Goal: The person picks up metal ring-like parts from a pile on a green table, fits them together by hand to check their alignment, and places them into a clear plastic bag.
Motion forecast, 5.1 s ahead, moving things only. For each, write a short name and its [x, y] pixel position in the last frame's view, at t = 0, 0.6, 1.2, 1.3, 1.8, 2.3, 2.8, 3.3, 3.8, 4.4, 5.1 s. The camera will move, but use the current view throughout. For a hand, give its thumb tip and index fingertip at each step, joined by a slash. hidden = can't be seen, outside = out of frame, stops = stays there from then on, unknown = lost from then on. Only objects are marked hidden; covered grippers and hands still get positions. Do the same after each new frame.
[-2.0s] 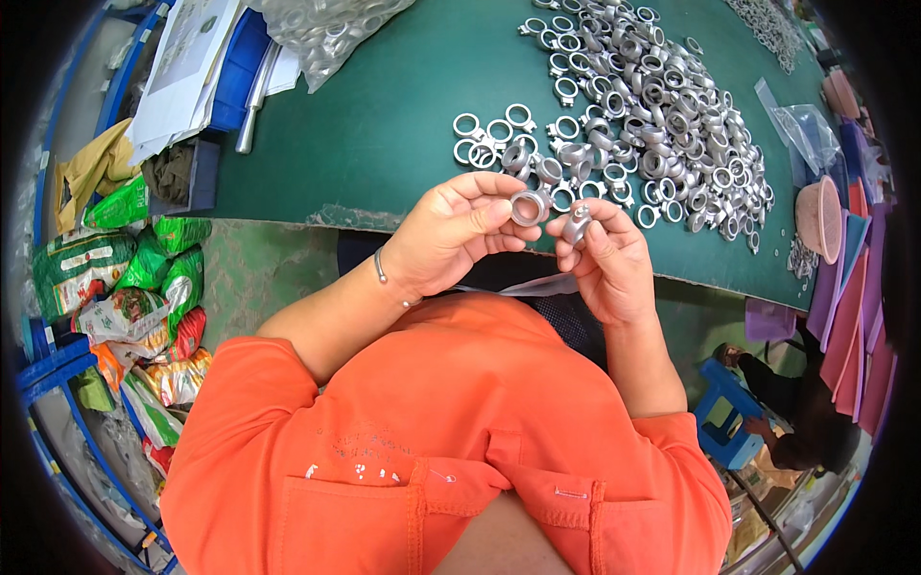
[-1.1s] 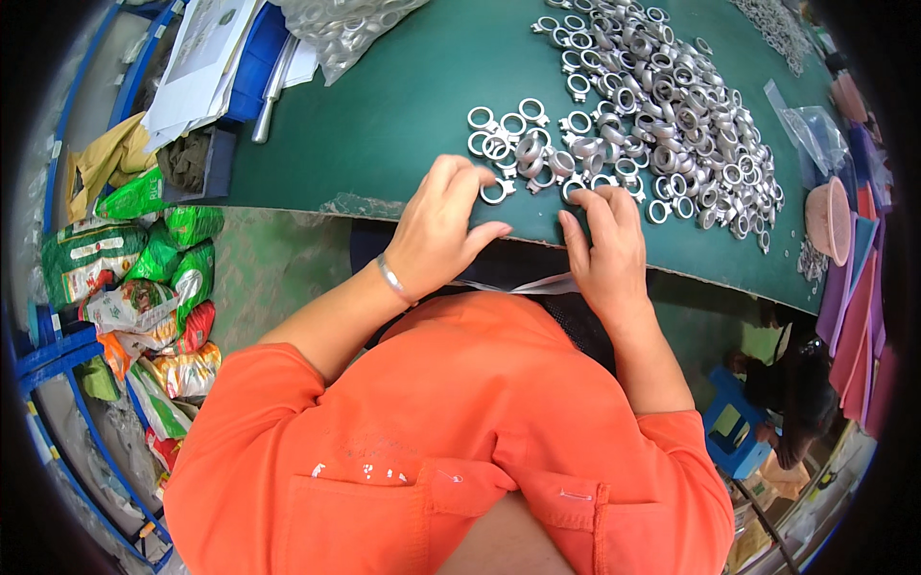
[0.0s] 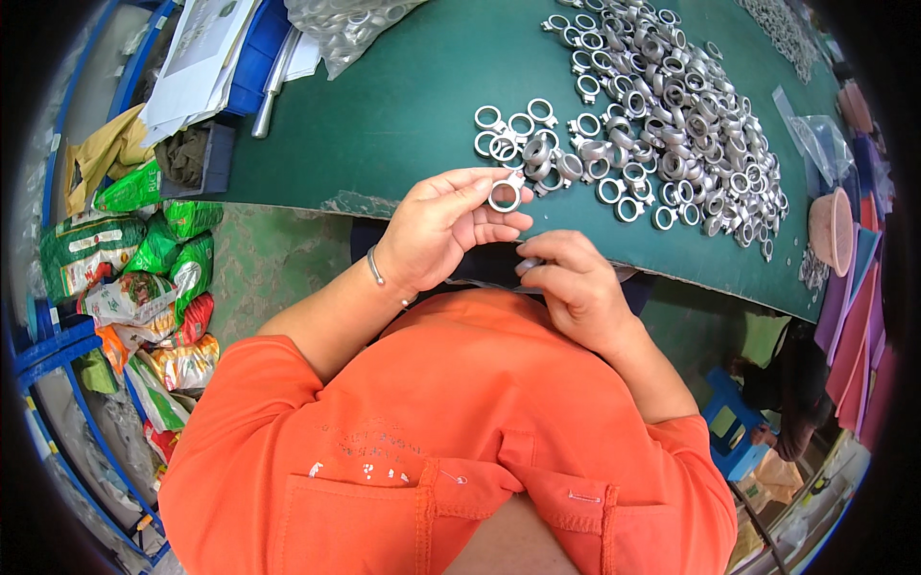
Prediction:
silver metal ring: [505, 196] [507, 198] [506, 203] [501, 205] outside hidden hidden hidden hidden hidden hidden
silver metal ring: [610, 190] [568, 196] [584, 240] hidden hidden hidden hidden hidden hidden hidden hidden
silver metal ring: hidden hidden hidden hidden hidden hidden [513, 161] [535, 197] hidden hidden hidden
silver metal ring: hidden hidden hidden hidden hidden hidden [569, 177] [588, 219] hidden hidden hidden
silver metal ring: hidden hidden hidden hidden hidden hidden hidden [515, 156] [512, 160] [522, 197] hidden
silver metal ring: hidden hidden hidden hidden hidden hidden hidden hidden [549, 182] [573, 215] hidden
left hand: [479, 176]/[511, 173] [479, 185]/[511, 177] [476, 189]/[506, 182] [474, 187]/[499, 183] outside outside [512, 181]/[506, 163] [508, 202]/[530, 178] [500, 200]/[512, 188] [499, 185]/[514, 184] [493, 155]/[489, 123]
right hand: [546, 273]/[535, 268] [563, 213]/[574, 206] [577, 228]/[567, 220] [559, 257]/[548, 255] [543, 250]/[533, 249] [563, 206]/[551, 185] [550, 196]/[569, 183] [582, 215]/[576, 199] [561, 223]/[556, 207] [569, 208]/[570, 195] [543, 213]/[555, 199]

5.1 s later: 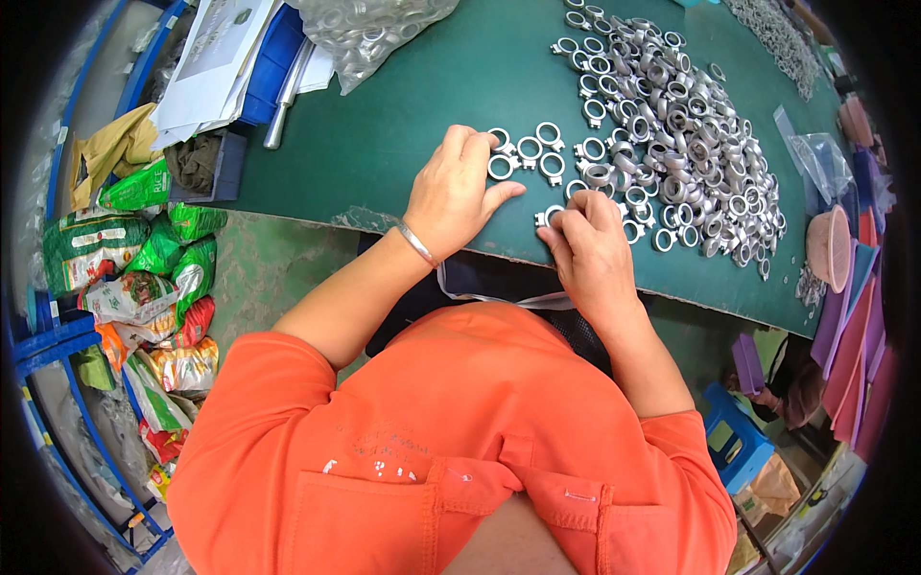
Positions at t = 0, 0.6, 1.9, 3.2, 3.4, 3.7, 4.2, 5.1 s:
silver metal ring: [499, 167] [526, 224] hidden hidden hidden hidden hidden hidden
silver metal ring: [555, 217] [565, 238] hidden hidden hidden hidden hidden hidden
silver metal ring: [498, 138] [498, 138] [525, 207] [528, 215] [532, 222] [534, 230] [508, 203] [522, 200]
silver metal ring: [551, 165] [551, 165] [581, 209] hidden hidden hidden hidden hidden
silver metal ring: [577, 190] [577, 190] hidden [557, 223] [576, 222] [568, 226] [524, 272] hidden
silver metal ring: hidden hidden hidden hidden hidden [610, 209] [610, 209] [570, 209]
left hand: [502, 176]/[498, 145] [509, 214]/[523, 208] [497, 198]/[526, 189] [511, 223]/[519, 198] [515, 231]/[524, 202] [520, 239]/[528, 211] [509, 218]/[516, 186] [500, 181]/[523, 181]
right hand: [548, 234]/[560, 221] [577, 232]/[569, 223] [595, 225]/[590, 183] [555, 233]/[563, 211] [602, 204]/[576, 205] [597, 204]/[566, 216] [528, 291]/[533, 281] [559, 226]/[576, 218]

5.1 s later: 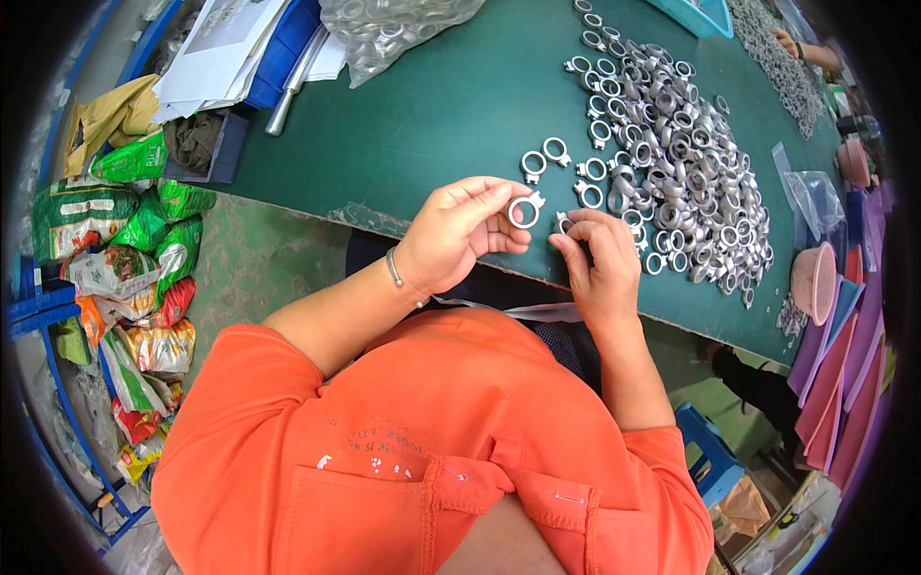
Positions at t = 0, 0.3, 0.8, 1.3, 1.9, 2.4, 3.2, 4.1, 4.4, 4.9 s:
silver metal ring: [524, 213] [513, 135] hidden hidden hidden hidden hidden hidden hidden hidden
silver metal ring: [567, 226] [563, 238] [583, 245] hidden hidden hidden hidden hidden hidden hidden
silver metal ring: [534, 162] [534, 162] [534, 162] [525, 180] [536, 231] [535, 243] [522, 264] hidden hidden hidden
silver metal ring: hidden hidden [593, 219] [593, 219] [586, 238] [573, 262] hidden hidden hidden hidden
left hand: [503, 191]/[525, 194] [483, 116]/[498, 107] outside [519, 190]/[534, 165] [520, 230]/[536, 208] [516, 244]/[537, 223] [523, 282]/[536, 252] [522, 251]/[535, 212] [531, 260]/[541, 186] [544, 270]/[530, 164]
right hand: [554, 241]/[572, 234] [547, 257]/[562, 244] [575, 268]/[605, 241] [538, 303]/[537, 288] [590, 251]/[594, 208] [567, 280]/[565, 264] [533, 300]/[551, 278] [562, 215]/[594, 179] [544, 224]/[566, 186] [634, 65]/[653, 56]

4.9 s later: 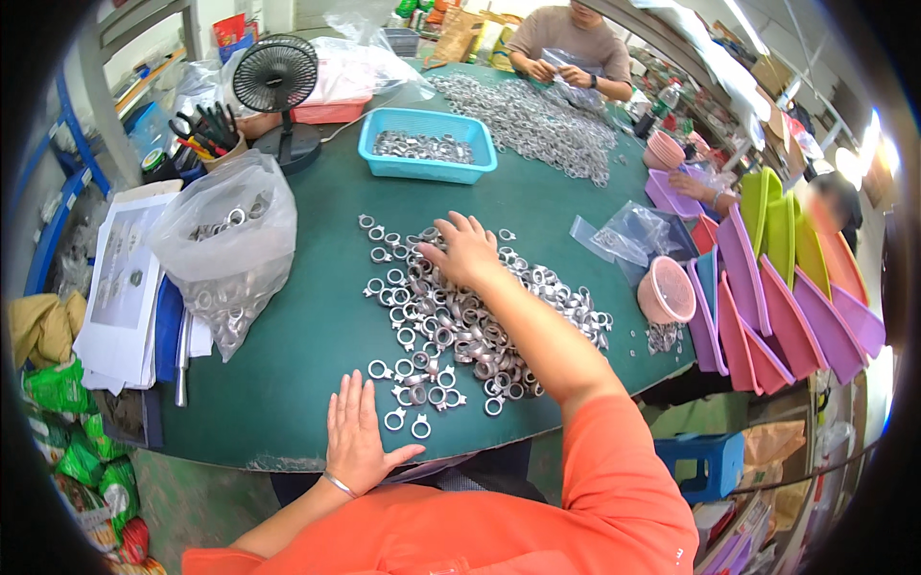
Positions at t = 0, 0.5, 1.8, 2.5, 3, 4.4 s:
pile of silver metal rings: [486, 308] [482, 323] [448, 343] [472, 325] [466, 319] [466, 319]
silver metal ring: hidden hidden [413, 427] [413, 427] [432, 424] [439, 464]
left hand: [416, 449]/[364, 384] [414, 447]/[357, 380] [416, 445]/[355, 377] [413, 434]/[358, 374] [382, 433]/[384, 419] [411, 502]/[432, 499]
right hand: [414, 254]/[430, 231] [392, 318]/[376, 295] [441, 235]/[440, 222] [401, 354]/[396, 323] [442, 428]/[436, 402] [451, 469]/[449, 459]

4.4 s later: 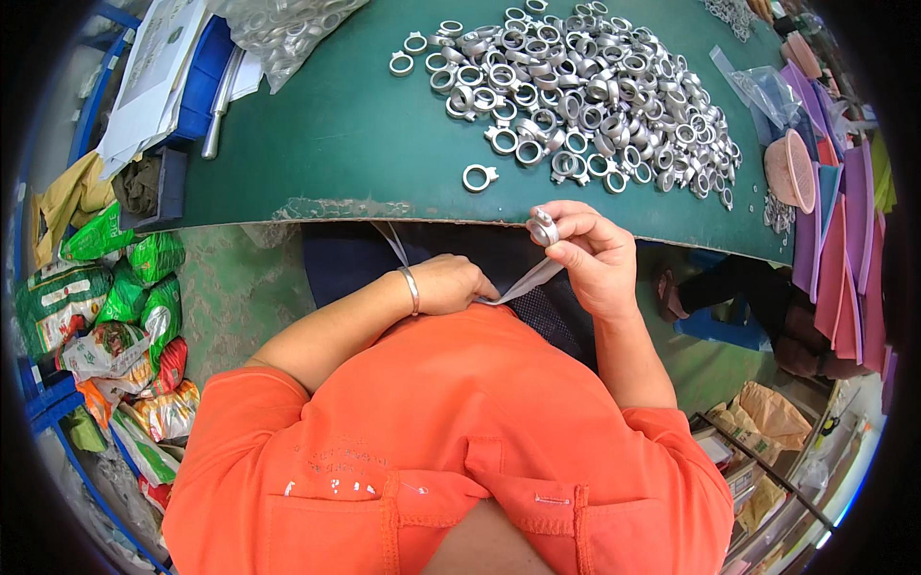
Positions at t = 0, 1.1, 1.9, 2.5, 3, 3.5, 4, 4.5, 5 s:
silver metal ring: [476, 177] [490, 199] [510, 222] hidden hidden hidden hidden hidden hidden
silver metal ring: [504, 141] [504, 141] [504, 141] [506, 141] [481, 184] [499, 179] [491, 183] [499, 209] [506, 235]
silver metal ring: hidden hidden hidden hidden [533, 139] [550, 174] [518, 223] hidden hidden
silver metal ring: [528, 152] [528, 152] [528, 152] [526, 154] [519, 176] stops
left hand: [472, 296]/[497, 299] [471, 290]/[485, 288] [492, 234]/[500, 226] [505, 167]/[505, 146] [483, 208]/[479, 152] [481, 177]/[497, 163] [477, 199]/[489, 184] [489, 225]/[490, 198] [487, 247]/[492, 227]
right hand: [546, 250]/[550, 233] [468, 222]/[491, 210] [518, 245]/[541, 220] [524, 181]/[532, 165] [528, 145]/[539, 126] [552, 167]/[548, 159] [526, 219]/[525, 209] [504, 227]/[511, 186] [515, 247]/[522, 238]

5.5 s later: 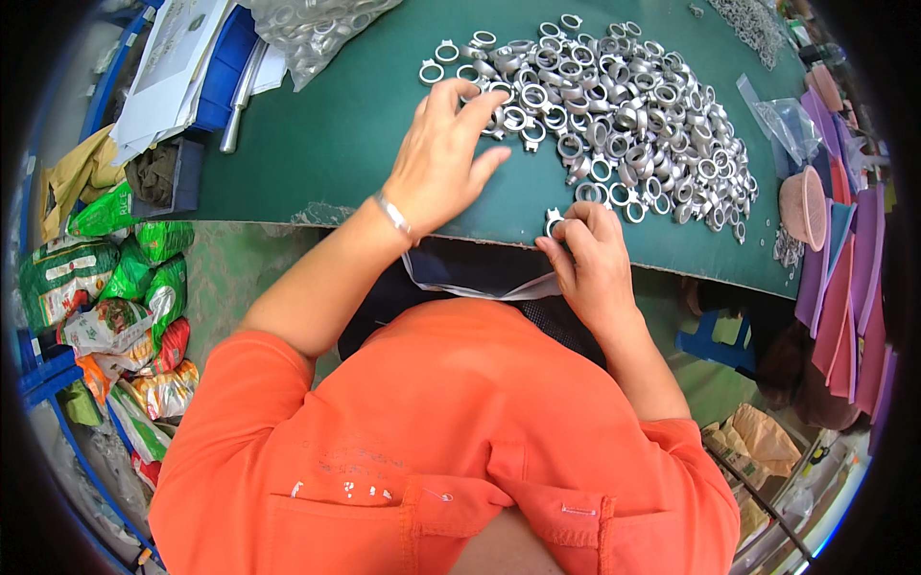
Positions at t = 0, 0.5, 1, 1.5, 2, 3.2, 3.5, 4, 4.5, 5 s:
silver metal ring: [557, 226] [562, 240] [506, 261] hidden hidden hidden hidden hidden hidden hidden
silver metal ring: hidden hidden [473, 187] [488, 170] [491, 190] [503, 208] [511, 210] [515, 227] [488, 271] hidden
silver metal ring: hidden hidden hidden [550, 171] [511, 216] [515, 225] [542, 234] [535, 236] [502, 274] hidden
silver metal ring: hidden hidden hidden hidden hidden [486, 160] [486, 160] [486, 160] [486, 160] [503, 182]
silver metal ring: hidden hidden hidden hidden hidden hidden hidden [586, 196] [586, 196] [549, 180]
left hand: [498, 145]/[500, 101] [483, 188]/[492, 177] [470, 177]/[481, 146] [492, 181]/[492, 160] [484, 205]/[491, 188] [493, 212]/[498, 190] [505, 203]/[505, 181] [501, 210]/[499, 179] [476, 259]/[491, 259] [498, 196]/[505, 169]
right hand: [546, 244]/[560, 232] [560, 261]/[582, 233] [530, 270]/[527, 261] [557, 183]/[564, 168] [514, 221]/[517, 208] [511, 225]/[512, 208] [527, 230]/[525, 213] [525, 232]/[523, 216] [518, 275]/[511, 250] [528, 218]/[536, 189]

